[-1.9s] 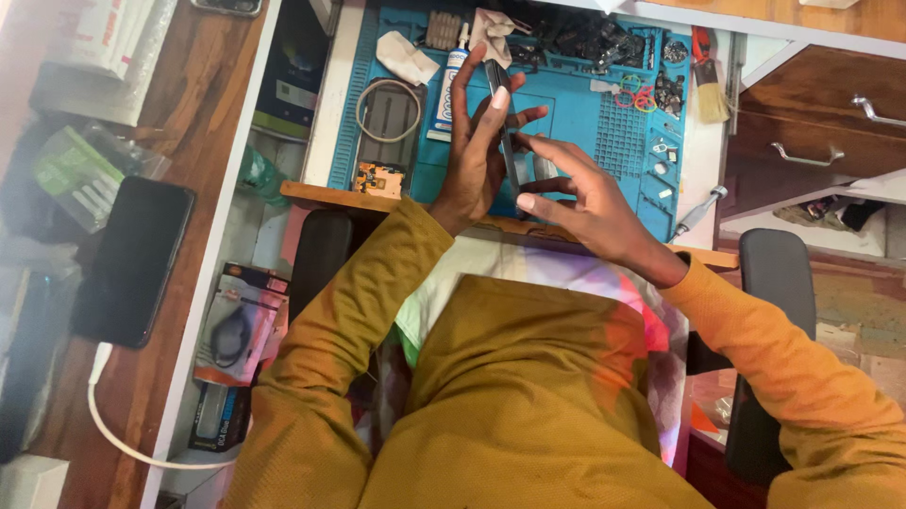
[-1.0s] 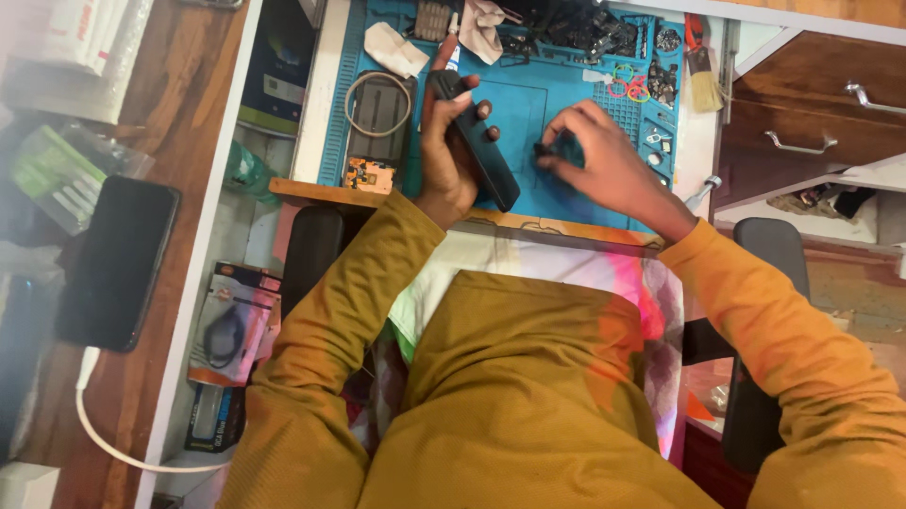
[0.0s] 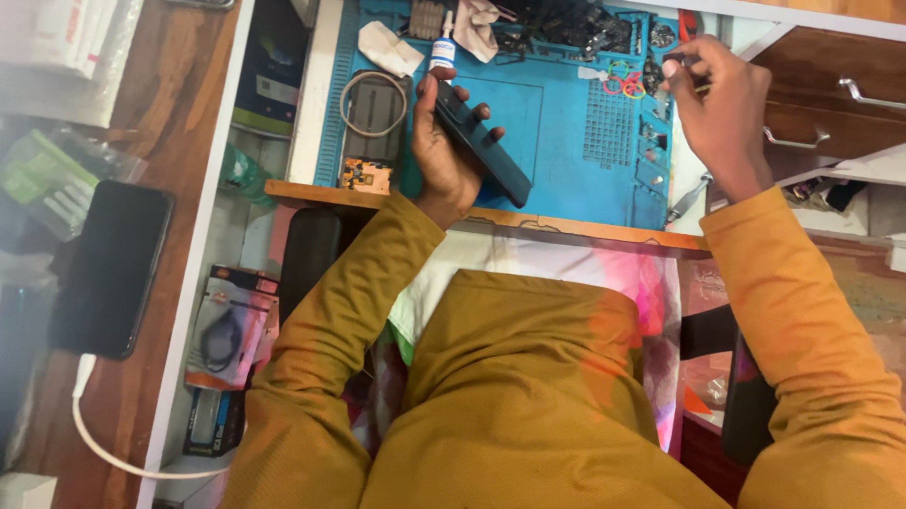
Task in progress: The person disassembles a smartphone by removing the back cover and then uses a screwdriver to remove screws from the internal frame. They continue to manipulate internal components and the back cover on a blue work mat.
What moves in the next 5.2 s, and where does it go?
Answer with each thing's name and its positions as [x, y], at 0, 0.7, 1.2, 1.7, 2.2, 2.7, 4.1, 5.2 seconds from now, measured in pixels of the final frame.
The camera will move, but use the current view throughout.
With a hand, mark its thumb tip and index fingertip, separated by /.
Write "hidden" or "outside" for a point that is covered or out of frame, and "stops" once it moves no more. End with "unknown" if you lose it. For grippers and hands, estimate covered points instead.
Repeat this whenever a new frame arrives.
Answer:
black smartphone body: [478, 143] [494, 144] [495, 144] [495, 145] [495, 131] [512, 126] stops
dark phone back cover: [481, 144] [497, 145] [498, 145] [497, 146] [496, 131] [509, 127] [522, 125] [523, 122]
small translucent pry pick: [665, 88] [523, 160] [523, 168] [522, 170] [528, 162] [550, 144] [669, 107] [669, 107]
left hand: [425, 83]/[447, 77] [439, 91]/[461, 78] [439, 88]/[456, 76] [441, 90]/[455, 77] [528, 121]/[461, 71] [542, 135]/[481, 60] [538, 143]/[489, 53] [530, 147]/[507, 42]
right hand: [670, 64]/[674, 57] [532, 166]/[530, 145] [531, 176]/[530, 156] [532, 177]/[529, 159] [532, 178]/[533, 168] [555, 155]/[561, 147] [550, 174]/[546, 151] [542, 190]/[543, 157]

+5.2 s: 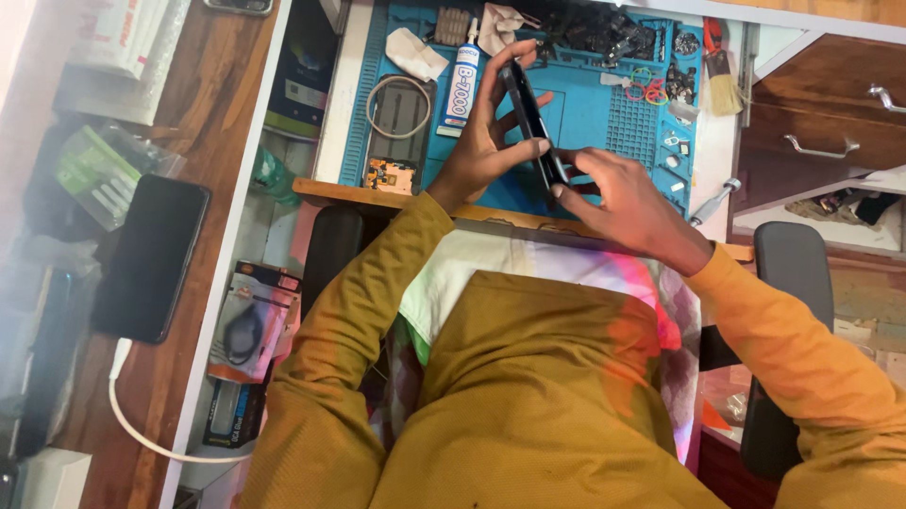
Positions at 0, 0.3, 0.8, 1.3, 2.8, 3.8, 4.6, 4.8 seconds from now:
black smartphone body: [532, 127] [541, 142] [539, 139] [532, 133] [463, 98] [561, 132] [575, 142] [575, 142]
dark phone back cover: [539, 127] [554, 142] [557, 139] [588, 120] [612, 97] hidden [509, 134] [509, 134]
left hand: [545, 152]/[525, 50] [553, 169]/[535, 55] [542, 168]/[536, 51] [538, 149]/[538, 62] [456, 83]/[418, 24] [532, 112]/[506, 58] [573, 242]/[539, 235] [574, 238]/[538, 238]
right hand: [557, 194]/[558, 162] [552, 133]/[560, 70] [550, 136]/[553, 68] [565, 125]/[577, 119] [608, 123]/[616, 76] [583, 163]/[574, 140] [671, 198]/[720, 201] [677, 213]/[711, 203]

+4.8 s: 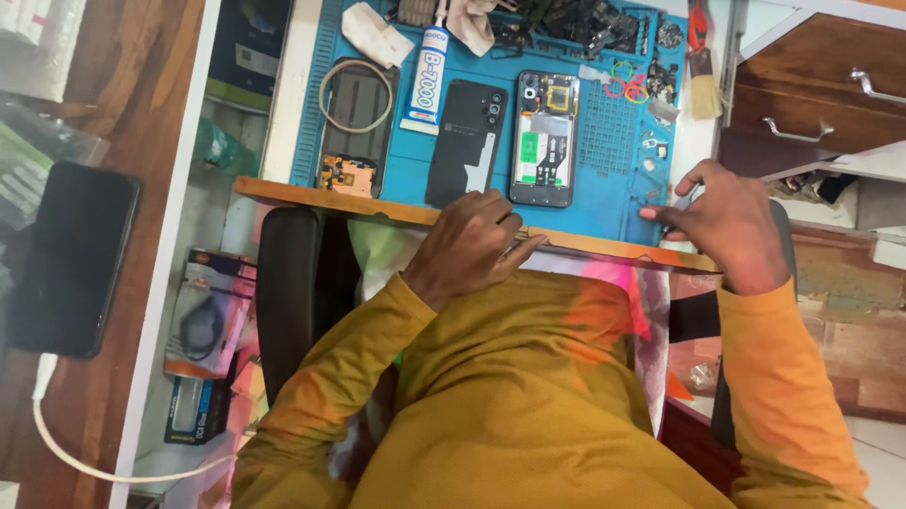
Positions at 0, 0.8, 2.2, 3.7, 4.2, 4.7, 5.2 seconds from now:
silver precision screwdriver: hidden [640, 88] [588, 90] [606, 81] [596, 86] [593, 90] [601, 76]
left hand: [540, 243]/[502, 241] [537, 209]/[533, 183] [538, 208]/[534, 188] [474, 191]/[486, 137] [473, 189]/[484, 134] [485, 178]/[487, 143] [495, 172]/[482, 168]
right hand: [647, 211]/[682, 201] [625, 119]/[666, 42] [623, 79]/[590, 44] [613, 71]/[618, 27] [622, 72]/[617, 21] [629, 75]/[616, 28] [619, 69]/[616, 12]

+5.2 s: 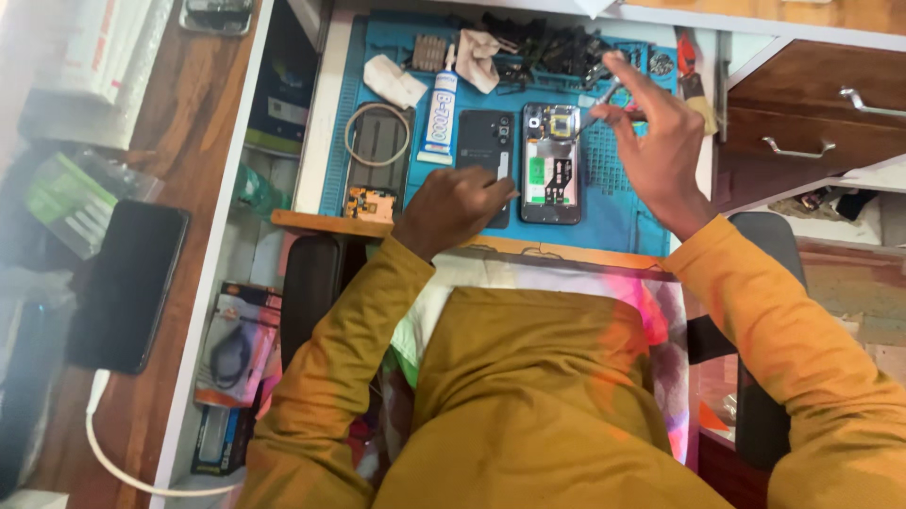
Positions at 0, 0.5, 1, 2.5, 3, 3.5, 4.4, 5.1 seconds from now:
silver precision screwdriver: [599, 106] [597, 106] [604, 95] [738, 79] [903, 238] [841, 232] outside [598, 127]
left hand: [511, 198]/[499, 194] [512, 202]/[499, 197] [512, 201]/[497, 199] [272, 103]/[251, 75] [245, 158]/[234, 148] [317, 208]/[312, 197] [415, 294]/[417, 275] [534, 296]/[565, 291]
right hand: [617, 102]/[609, 55] [628, 100]/[608, 53] [612, 100]/[609, 52] [707, 143]/[694, 56] [833, 264]/[847, 125] [785, 237]/[810, 105] [813, 212]/outside [585, 141]/[612, 61]

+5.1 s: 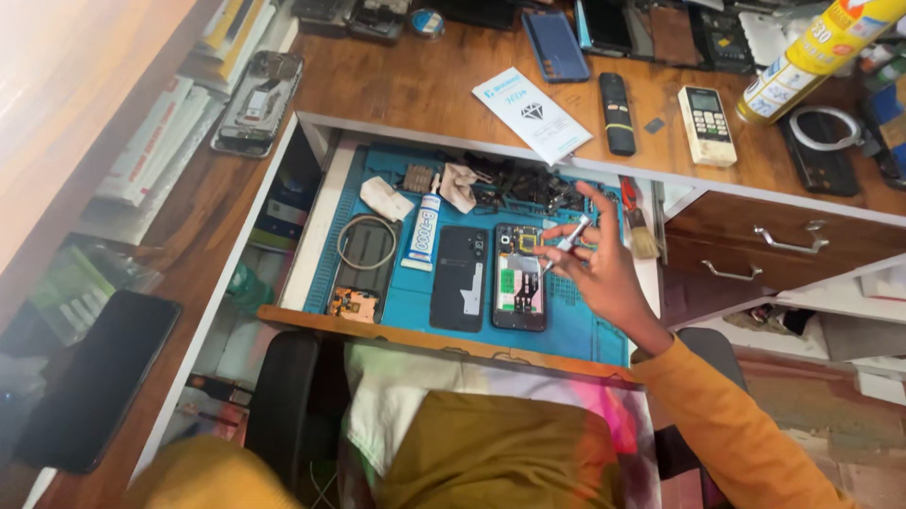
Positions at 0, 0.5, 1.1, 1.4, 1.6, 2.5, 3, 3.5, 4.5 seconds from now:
silver precision screwdriver: [566, 243] [549, 222] [546, 220] [549, 217] [578, 200] [832, 380] [748, 331] [563, 221] [540, 217]
left hand: [514, 382]/[540, 378] [531, 345]/[555, 337] [523, 324]/[521, 315] [523, 323]/[521, 315] [521, 325]/[524, 316] [531, 329]/[536, 320] [526, 325]/[525, 319] stops
right hand: [557, 253]/[575, 195] [541, 227]/[557, 186] [539, 230]/[542, 184] [540, 223]/[547, 182] [559, 211]/[558, 175] [771, 330]/[743, 221] [737, 322]/[701, 201] [541, 218]/[543, 163] [531, 226]/[538, 176]

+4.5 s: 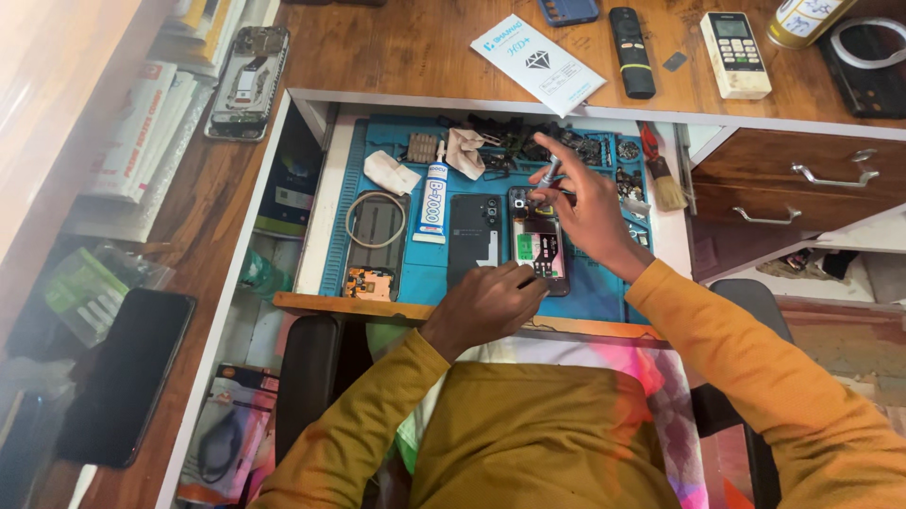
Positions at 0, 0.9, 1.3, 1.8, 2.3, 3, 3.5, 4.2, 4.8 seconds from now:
left hand: [538, 296]/[537, 290] [537, 294]/[535, 289] [530, 281]/[527, 273] [511, 253]/[508, 247] [509, 247]/[506, 245] [506, 235]/[505, 238] [513, 218]/[513, 205] [513, 226]/[515, 212] [513, 229]/[511, 203]
right hand: [538, 189]/[542, 133] [534, 193]/[527, 155] [554, 191]/[532, 155] [546, 189]/[532, 154] [526, 192]/[525, 159] [548, 191]/[537, 149] stops

